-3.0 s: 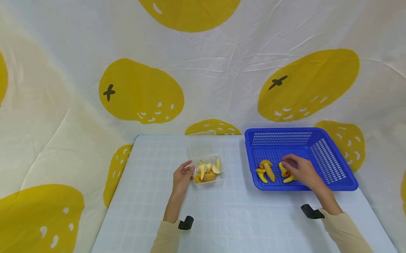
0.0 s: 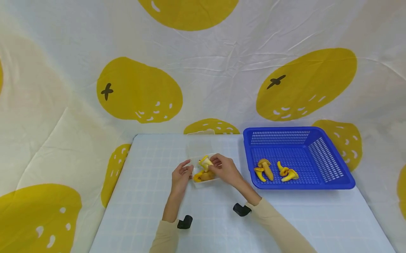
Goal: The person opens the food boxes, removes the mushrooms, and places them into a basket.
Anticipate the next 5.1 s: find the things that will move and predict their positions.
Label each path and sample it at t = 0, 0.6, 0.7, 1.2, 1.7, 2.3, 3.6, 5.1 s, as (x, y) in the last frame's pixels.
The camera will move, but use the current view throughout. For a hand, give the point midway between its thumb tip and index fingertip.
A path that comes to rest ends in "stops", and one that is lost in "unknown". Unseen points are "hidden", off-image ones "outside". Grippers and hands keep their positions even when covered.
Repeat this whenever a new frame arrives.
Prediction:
pale yellow trumpet mushroom: (206, 161) (230, 154) (234, 153) (256, 151) (273, 156) (275, 162) stops
right hand: (209, 165) (232, 159) (236, 158) (258, 156) (276, 162) (279, 167) (241, 152) (199, 167)

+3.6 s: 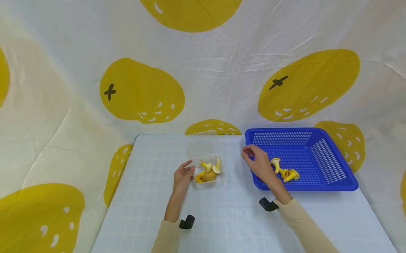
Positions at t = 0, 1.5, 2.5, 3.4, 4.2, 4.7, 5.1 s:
pale yellow mushroom with thin curved stem: (207, 167) (204, 165) (213, 166) (253, 158) (276, 169) (277, 176) (278, 177)
right hand: (242, 153) (201, 168) (212, 158) (256, 152) (277, 164) (276, 171) (274, 164)

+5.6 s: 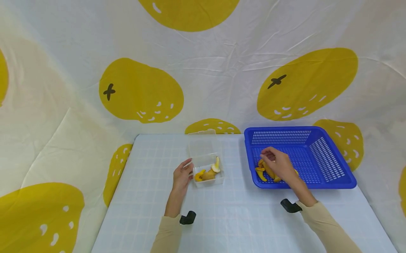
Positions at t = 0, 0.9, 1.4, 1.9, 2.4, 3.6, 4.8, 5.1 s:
pale mushroom with yellow cap and tapered stem: (216, 166) (216, 166) (216, 166) hidden hidden (213, 166) (252, 150) (268, 151)
right hand: (262, 156) (226, 156) (209, 166) (210, 171) (210, 172) (212, 165) (254, 151) (271, 153)

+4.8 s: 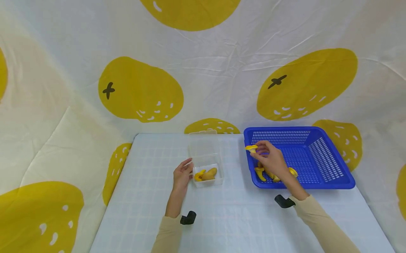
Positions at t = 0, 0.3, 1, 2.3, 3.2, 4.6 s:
pale mushroom with yellow cap and tapered stem: (252, 150) (268, 152) (285, 157) hidden (283, 160) (283, 160)
right hand: (254, 151) (271, 153) (289, 159) (274, 152) (236, 152) (203, 178)

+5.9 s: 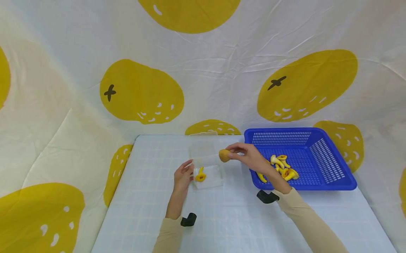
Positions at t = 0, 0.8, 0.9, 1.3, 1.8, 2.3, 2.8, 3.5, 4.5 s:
thick brown mushroom: (225, 155) (253, 145) (256, 144) (259, 147) (258, 155) stops
right hand: (227, 154) (257, 143) (259, 143) (262, 144) (258, 153) (256, 152) (248, 149) (227, 155) (201, 176)

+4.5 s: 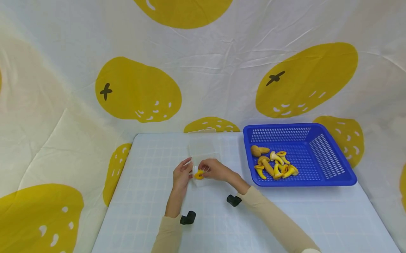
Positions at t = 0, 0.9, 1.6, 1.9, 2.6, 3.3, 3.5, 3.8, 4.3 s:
yellow mushroom with orange dimpled cap: (199, 174) (203, 173) (214, 166) (223, 161) (252, 155) (280, 157) (287, 158) (294, 158) (295, 161)
right hand: (200, 174) (204, 172) (216, 164) (225, 160) (256, 155) (285, 156) (292, 157) (299, 158) (300, 162)

